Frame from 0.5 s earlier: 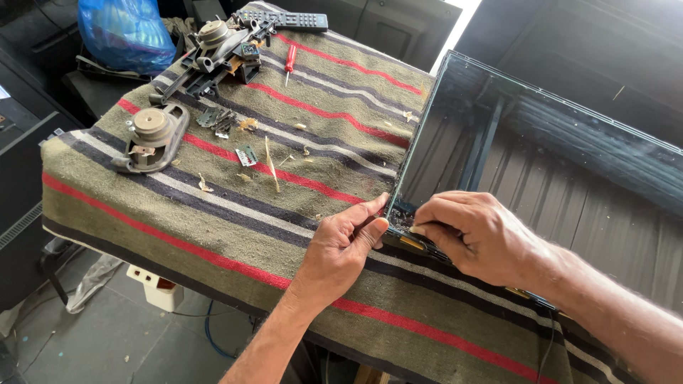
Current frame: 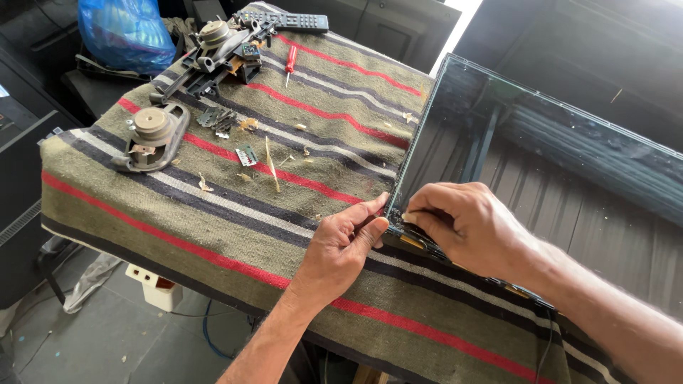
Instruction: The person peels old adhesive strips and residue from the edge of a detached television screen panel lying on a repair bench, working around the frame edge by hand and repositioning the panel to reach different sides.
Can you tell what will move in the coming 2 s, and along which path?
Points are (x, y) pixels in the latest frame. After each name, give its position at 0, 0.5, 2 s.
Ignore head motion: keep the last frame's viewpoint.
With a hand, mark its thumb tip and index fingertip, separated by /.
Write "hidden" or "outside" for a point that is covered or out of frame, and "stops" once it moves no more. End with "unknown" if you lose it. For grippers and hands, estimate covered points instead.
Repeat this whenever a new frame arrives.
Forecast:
small pale wad of adhesive: (408, 218) (430, 239) (411, 224)
right hand: (417, 221)/(417, 214) (435, 242)/(435, 233) (416, 227)/(418, 219)

